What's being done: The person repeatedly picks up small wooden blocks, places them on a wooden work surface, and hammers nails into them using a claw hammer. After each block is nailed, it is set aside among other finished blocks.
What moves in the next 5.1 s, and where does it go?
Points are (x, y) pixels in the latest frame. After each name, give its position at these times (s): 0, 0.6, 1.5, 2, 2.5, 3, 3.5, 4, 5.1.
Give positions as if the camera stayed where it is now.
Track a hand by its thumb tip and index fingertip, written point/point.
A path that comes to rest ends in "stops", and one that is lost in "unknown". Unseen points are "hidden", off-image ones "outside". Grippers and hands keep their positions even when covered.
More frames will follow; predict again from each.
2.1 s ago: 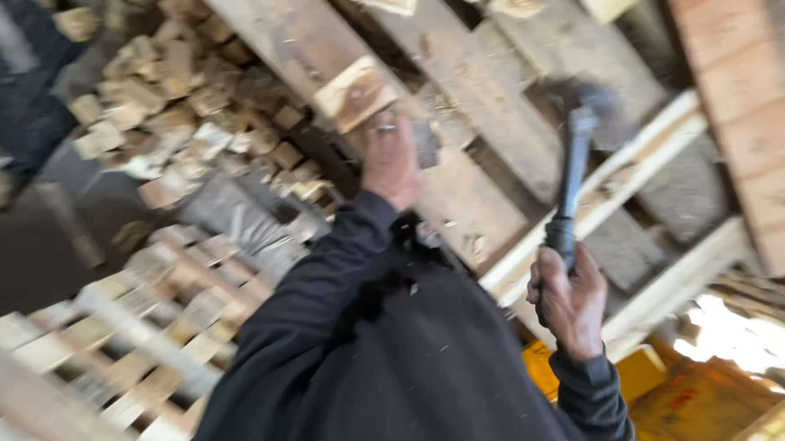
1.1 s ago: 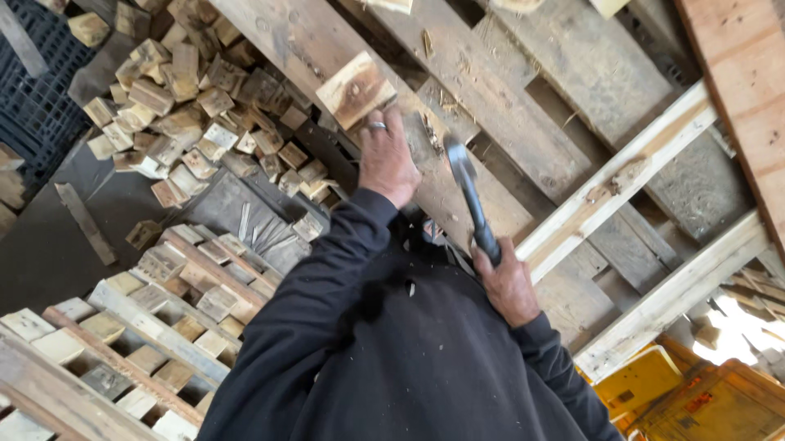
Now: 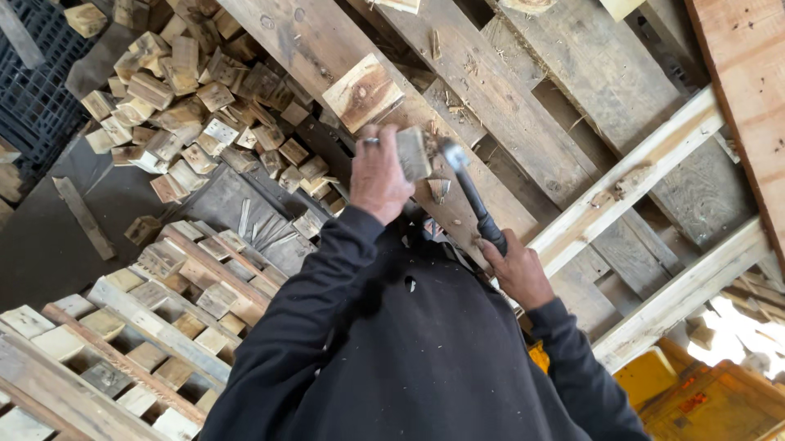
claw hammer: (473, 200) (492, 195) (580, 153) (591, 154) (616, 167) (620, 104) (720, 97) (623, 66) (518, 165)
weathered wooden block with dark stains: (407, 154) (351, 177) (486, 182) (419, 131) (420, 132) (432, 129) (436, 126) (442, 119) (436, 118)
left hand: (412, 183)/(391, 130) (362, 199)/(329, 181) (482, 219)/(470, 160) (432, 176)/(387, 134) (432, 166)/(390, 125) (436, 162)/(394, 119) (439, 162)/(397, 115) (442, 156)/(403, 110) (440, 155)/(401, 115)
right hand: (486, 245)/(492, 235) (500, 233)/(493, 251) (577, 203)/(603, 191) (579, 214)/(580, 221) (611, 260)/(588, 242) (597, 227)/(585, 225) (656, 212)/(619, 228) (616, 192)/(596, 216) (521, 224)/(521, 236)

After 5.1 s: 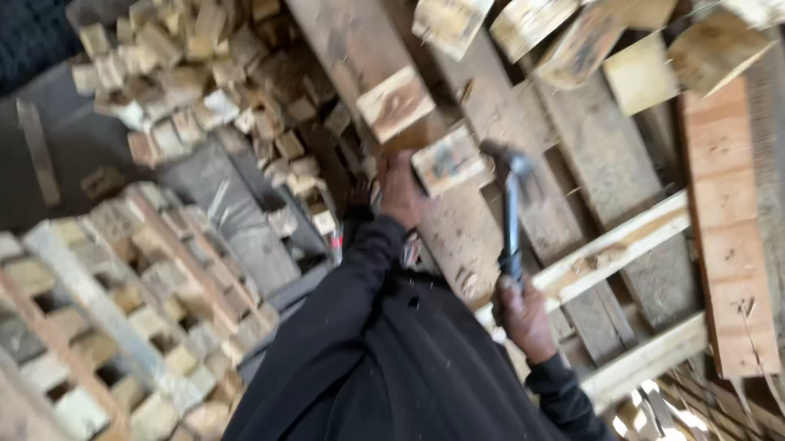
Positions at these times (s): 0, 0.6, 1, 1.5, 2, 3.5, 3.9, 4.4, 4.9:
claw hammer: (512, 220) (518, 207) (509, 225) (500, 240) (514, 221) (517, 239) (645, 358) (695, 373) (707, 380)
weathered wooden block with dark stains: (448, 159) (526, 58) outside hidden hidden hidden hidden hidden hidden
pale wooden block with dark nail marks: (451, 23) (451, 23) (451, 23) (451, 23) (453, 48) (418, 179) (433, 182) stops
left hand: (443, 193)/(416, 147) (488, 85)/(471, 72) outside (423, 89)/outside (432, 89)/(471, 23) (426, 206)/(394, 153) (437, 210)/(406, 166) stops
right hand: (504, 275)/(500, 285) (499, 249)/(487, 263) (486, 256)/(478, 277) (479, 268)/(473, 288) (491, 252)/(483, 270) (505, 298)/(500, 297) (536, 303)/(534, 290) (586, 308)/(563, 297) (677, 364)/(625, 344)

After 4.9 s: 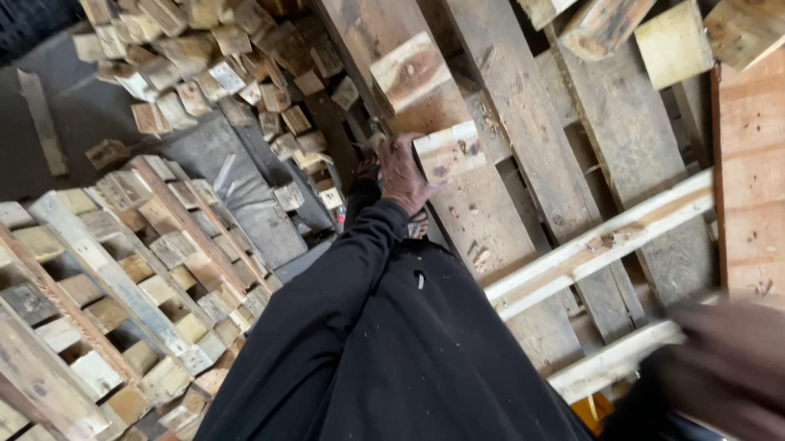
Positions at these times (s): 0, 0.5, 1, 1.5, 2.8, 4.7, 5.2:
claw hammer: (737, 354) (748, 362) (781, 302) (751, 317) (503, 182) (478, 203) (478, 197)
pale wooden block with dark nail marks: (449, 152) (451, 151) (459, 151) (458, 155) outside hidden hidden
cracked yellowish wooden block: (546, 10) (546, 10) (546, 10) (546, 10) (546, 10) (546, 10) outside
left hand: (451, 178)/(419, 133) (452, 176)/(423, 131) (458, 182)/(429, 133) (457, 181)/(430, 136) outside unknown
right hand: (706, 338)/(649, 319) (704, 334)/(659, 304) outside/(723, 310) (757, 336)/(697, 313) (493, 220)/(494, 237) (473, 233)/(482, 245) (472, 234)/(481, 247)

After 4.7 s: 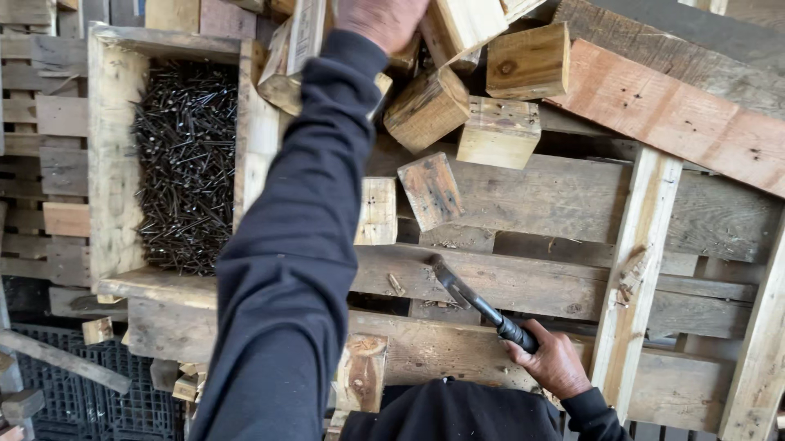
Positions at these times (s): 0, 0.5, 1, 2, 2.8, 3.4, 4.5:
claw hammer: (482, 306) (477, 299) (487, 291) (477, 296) (478, 289) (483, 293) (555, 228)
plain pale wooden block: (311, 192) (311, 192) (291, 201) (260, 216) stops
wooden block with red streak and ringed end: hidden (351, 102) (351, 102) (353, 89) (333, 167) (361, 124) (356, 141)
yellowish wooden block with knot: (427, 108) (427, 108) (427, 108) (427, 108) (427, 108) (427, 108) (455, 129)
right hand: (503, 344)/(520, 331) (504, 341)/(522, 333) (507, 332)/(524, 331) (501, 335)/(518, 325) (503, 330)/(518, 324) (507, 334)/(522, 324) (544, 294)/(560, 283)

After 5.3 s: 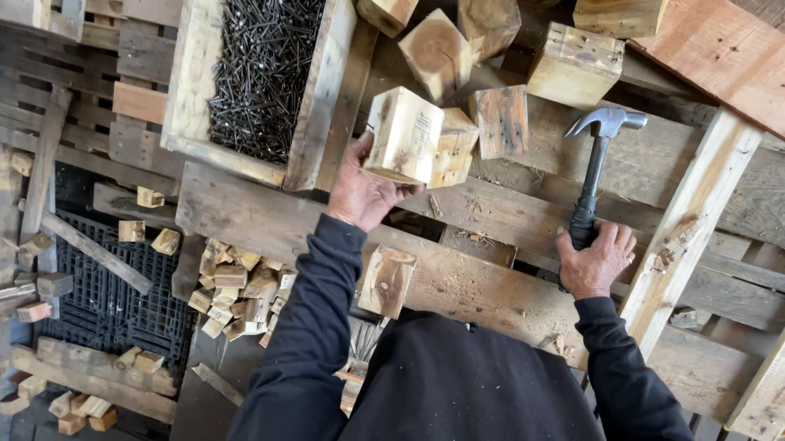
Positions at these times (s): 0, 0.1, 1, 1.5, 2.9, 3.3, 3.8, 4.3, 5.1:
claw hammer: (594, 172) (593, 168) (510, 292) (500, 284) (506, 282) (507, 278) (631, 333) (768, 389) (454, 250)
yellowish wooden block with knot: (404, 136) (415, 152) (371, 329) (360, 253) (364, 294) (370, 256) (383, 238) (380, 237) (372, 263)
left hand: (366, 136)/(404, 139) (381, 154)/(420, 152) (349, 364)/(368, 309) (328, 262)/(320, 232) (395, 309)/(337, 297) (407, 269)/(335, 250) (414, 252)/(356, 250) (407, 253)/(350, 249) (398, 279)/(339, 266)
right hand: (561, 231)/(594, 226) (560, 227)/(592, 224) (552, 339)/(544, 333) (543, 330)/(537, 322) (547, 328)/(538, 320) (544, 327)/(539, 322) (557, 369)/(539, 329) (744, 414)/(661, 356) (497, 301)/(501, 301)

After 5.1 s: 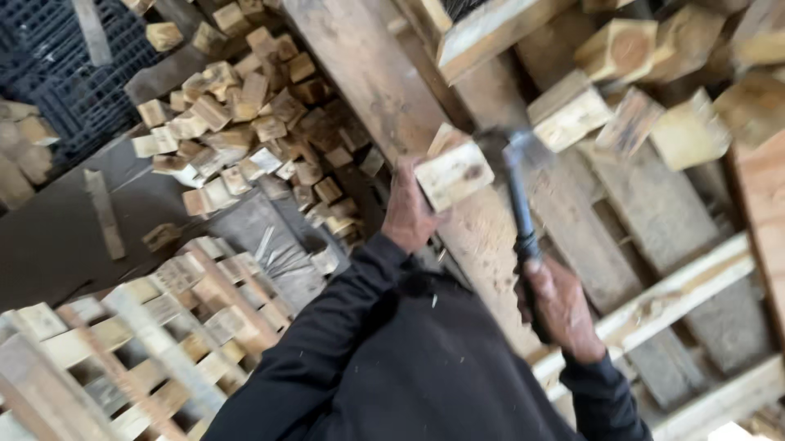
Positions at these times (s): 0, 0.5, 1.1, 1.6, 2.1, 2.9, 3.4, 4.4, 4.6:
claw hammer: (521, 211) (515, 263) (508, 267) (500, 276) (502, 266) (652, 244) (631, 204) (493, 206) (561, 228)
yellowish wooden block with knot: (454, 174) (420, 140) (433, 162) (437, 136) (453, 123) (424, 175) (429, 176) (415, 165) (431, 164)
left hand: (452, 207)/(425, 157) (455, 178)/(378, 138) (388, 139)/(443, 127) (434, 159)/(406, 122) (470, 159)/(423, 118) (451, 206)/(391, 173) (443, 212)/(401, 171) (432, 194)/(387, 164) (443, 195)/(399, 160)
right hand: (536, 266)/(520, 276) (521, 309)/(520, 326) (517, 307)/(518, 324) (506, 315)/(505, 328) (510, 309)/(505, 317) (610, 315)/(575, 295) (622, 297)/(591, 276) (523, 265)/(522, 270) (568, 310)/(540, 291)

